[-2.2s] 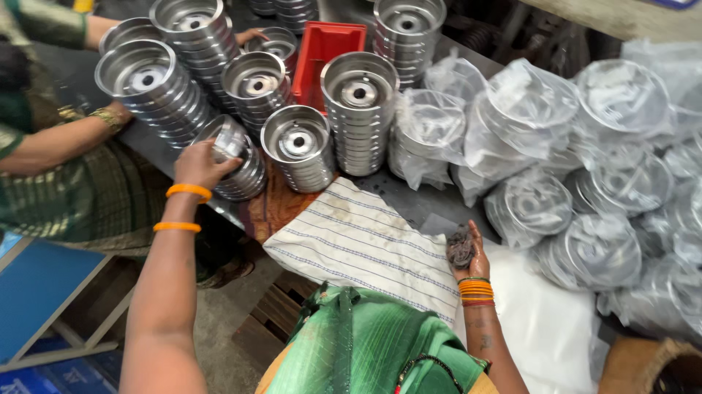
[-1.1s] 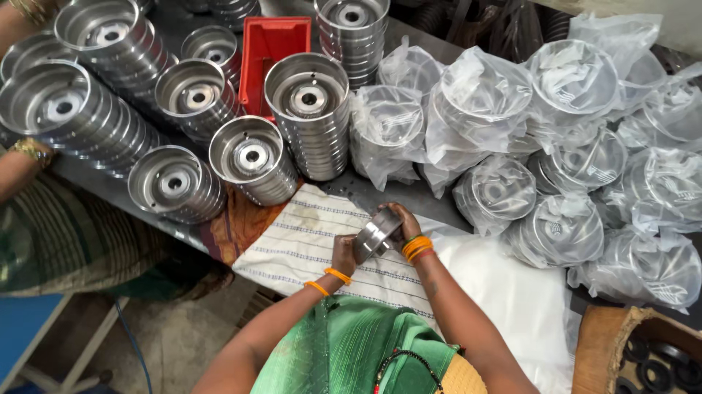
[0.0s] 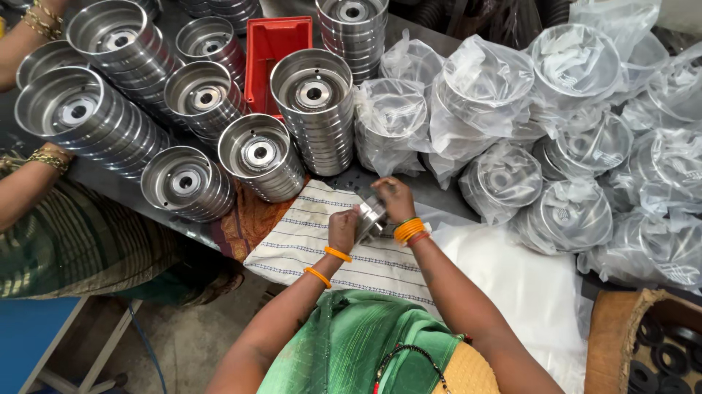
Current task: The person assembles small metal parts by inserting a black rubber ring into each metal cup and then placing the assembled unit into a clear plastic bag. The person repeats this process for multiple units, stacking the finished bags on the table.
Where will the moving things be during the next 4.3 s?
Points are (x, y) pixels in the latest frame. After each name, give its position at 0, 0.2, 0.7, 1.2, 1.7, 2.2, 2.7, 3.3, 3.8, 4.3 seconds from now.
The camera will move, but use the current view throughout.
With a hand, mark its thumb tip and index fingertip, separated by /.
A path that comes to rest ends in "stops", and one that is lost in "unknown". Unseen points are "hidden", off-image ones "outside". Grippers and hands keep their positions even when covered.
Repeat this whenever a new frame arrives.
dark wiping rag: (382, 193) (389, 209) (390, 207) (391, 205) (390, 232) (394, 209) (380, 213) hidden hidden (427, 207)
left hand: (355, 207)/(352, 227) (337, 200)/(345, 209) (347, 191)/(362, 191) (338, 196)/(347, 195) (384, 211)/(378, 202) (376, 245)/(375, 230) (372, 243)/(359, 224) (371, 247)/(361, 231) (371, 247)/(359, 230) (381, 245)/(387, 232)
right hand: (378, 185)/(374, 187) (394, 194)/(384, 192) (358, 206)/(355, 196) (387, 202)/(388, 198) (390, 220)/(389, 219) (395, 214)/(393, 203) (392, 219)/(378, 213) (374, 215)/(364, 205) (391, 219)/(396, 219) (430, 194)/(426, 203)

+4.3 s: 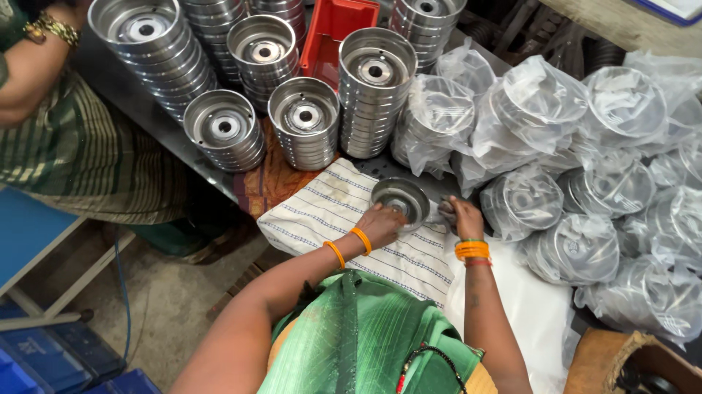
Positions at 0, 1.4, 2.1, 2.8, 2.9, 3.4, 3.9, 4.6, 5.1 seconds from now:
round steel cup: (399, 205) (294, 94) (301, 90) stops
round steel cup: (219, 119) (219, 119) (233, 129) (385, 213) (376, 216) (385, 216) (378, 222) (382, 214) (374, 212)
dark wiping rag: (448, 210) (436, 225) (445, 227) hidden hidden hidden hidden hidden hidden
left hand: (396, 235)/(405, 224) (312, 139)/(308, 120) (255, 140)/(233, 132) (370, 189)/(383, 212) (361, 201)/(375, 223) (366, 197)/(375, 213) (354, 218)/(351, 204) (362, 197)/(367, 203) (358, 189)/(366, 192)
right hand: (454, 199)/(448, 206) (447, 214)/(439, 208) (455, 222)/(455, 214) (382, 202)/(383, 192) (377, 201)/(380, 197) (396, 193)/(396, 190) (410, 191)/(399, 191) (418, 197)/(405, 194) (371, 203)/(374, 193)

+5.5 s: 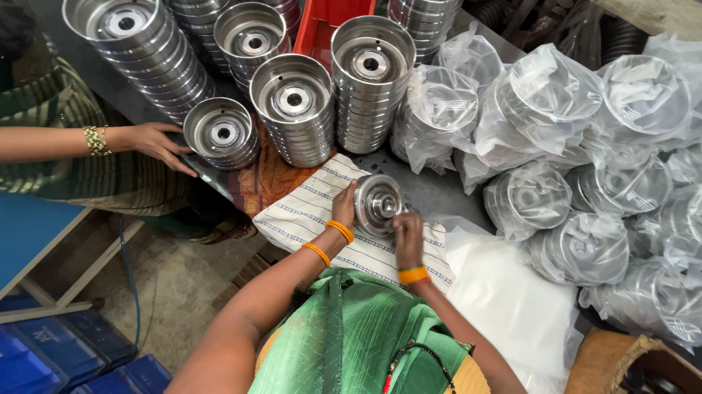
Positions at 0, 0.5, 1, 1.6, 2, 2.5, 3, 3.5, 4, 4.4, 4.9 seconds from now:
round steel cup: (378, 205) (383, 207) (388, 198) (388, 199) (389, 201) (392, 201) (393, 203) (390, 201) (401, 198) (383, 16) (379, 36)
dark wiping rag: hidden (392, 215) (436, 234) (381, 208) (377, 204) (388, 205) (398, 206) (409, 206) (424, 229) (423, 222) (427, 230)
left hand: (354, 181)/(361, 185) (362, 184)/(368, 189) (397, 227)/(394, 208) (369, 230)/(365, 204) (371, 231)/(365, 211) (371, 231)/(366, 212) (374, 232)/(364, 188) (379, 236)/(381, 213) (405, 218)/(404, 196) (388, 78)/(394, 47) (394, 97)/(396, 50)
right hand: (396, 220)/(396, 219) (387, 217)/(393, 210) (444, 215)/(437, 214) (381, 207)/(376, 201) (385, 194)/(378, 185) (388, 222)/(389, 220) (372, 199)/(371, 192) (413, 205)/(409, 199) (427, 213)/(423, 208) (425, 216)/(424, 210) (434, 212)/(432, 201)

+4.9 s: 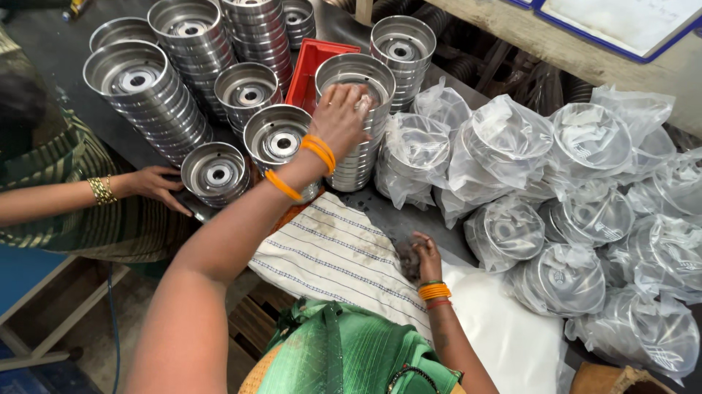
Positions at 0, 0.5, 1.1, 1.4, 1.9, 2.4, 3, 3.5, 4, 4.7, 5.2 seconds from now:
round steel cup: (354, 84) (353, 70) stops
dark wiping rag: (409, 260) (383, 228) (396, 94) outside (329, 47) (319, 35) (377, 240) (372, 234) (343, 204) (348, 223) (348, 223)
red plastic bin: (316, 66) (316, 66) (316, 66) (316, 66) (316, 66) (316, 66) (328, 75) (318, 92) stops
left hand: (370, 136)/(370, 96) (378, 238)/(397, 211) (328, 238)/(326, 220) (284, 173)/(285, 172) (239, 126)/(243, 124) (235, 112)/(257, 107) (309, 80)/(301, 68) (308, 91)/(311, 80) (281, 156)/(281, 131) (362, 303)/(379, 269) (294, 280)/(277, 250)
right hand: (415, 243)/(413, 232) (403, 215)/(384, 210) (413, 96)/(411, 83) outside (340, 64)/(330, 50) (346, 61)/(335, 42) (377, 234)/(381, 230) (382, 221)/(381, 218) (348, 206)/(354, 195) (364, 299)/(386, 272) (363, 286)/(377, 258)

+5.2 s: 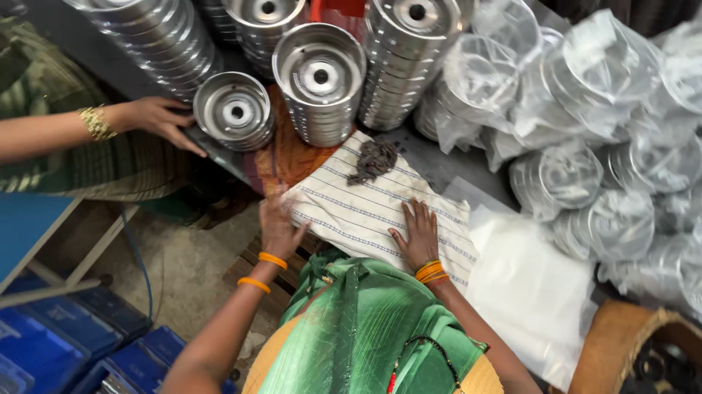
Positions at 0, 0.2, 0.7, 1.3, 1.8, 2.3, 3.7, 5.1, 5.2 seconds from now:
white striped cloth: (371, 208) (364, 207) (390, 207) (395, 200) (400, 214) (400, 209) (401, 216) (358, 243) (358, 243)
clear plastic bag: (526, 285) (526, 285) (526, 285) (526, 285) (526, 285) (526, 285) (526, 285) (559, 287) (540, 283)
left hand: (313, 221)/(295, 191) (293, 218)/(274, 212) (324, 202)/(329, 198) (369, 199)/(330, 179) (339, 172)/(343, 174) (334, 204)/(362, 194) (328, 185)/(333, 195) (409, 232)/(411, 221) (455, 245)/(463, 229)
right hand: (386, 228)/(400, 200) (336, 236)/(332, 212) (351, 195)/(341, 187) (338, 196)/(332, 187) (345, 208)/(340, 190) (349, 198)/(352, 183) (334, 225)/(327, 201) (596, 275)/(593, 273) (530, 246)/(531, 250)

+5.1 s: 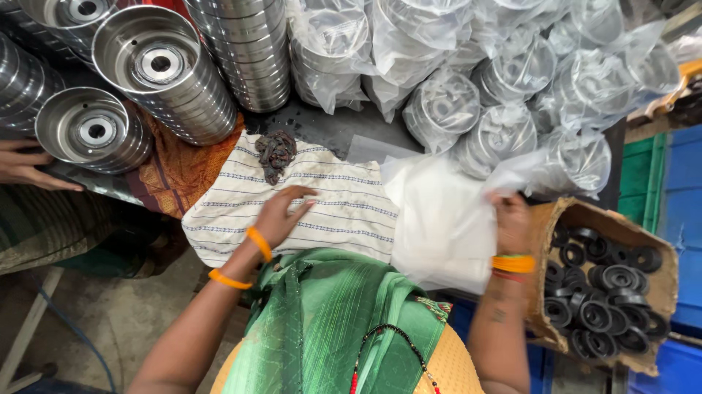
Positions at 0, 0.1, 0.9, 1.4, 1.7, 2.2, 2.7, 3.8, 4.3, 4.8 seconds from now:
round steel cup: outside outside outside outside outside outside outside (361, 182) (342, 162) (366, 177)
clear plastic bag: (455, 213) (440, 215) (348, 178) (335, 177) (329, 181) (299, 166) (161, 184) (326, 160) (351, 156) (367, 174)
left hand: (314, 206)/(316, 195) (354, 203)/(361, 187) (334, 182)/(333, 175) (322, 191)/(322, 167) (304, 178)/(288, 176) (255, 185)/(241, 156) (182, 197)/(179, 182) (356, 160)/(364, 147) (393, 211)/(411, 194) (344, 195)/(351, 200)
right hand: (492, 195)/(490, 194) (433, 187)/(435, 190) (352, 169)/(351, 171) (340, 177)/(339, 167) (358, 162)/(360, 170) (259, 36)/(267, 17) (251, 28)/outside (381, 188)/(377, 176) (382, 182)/(375, 165) (372, 180)/(371, 170)

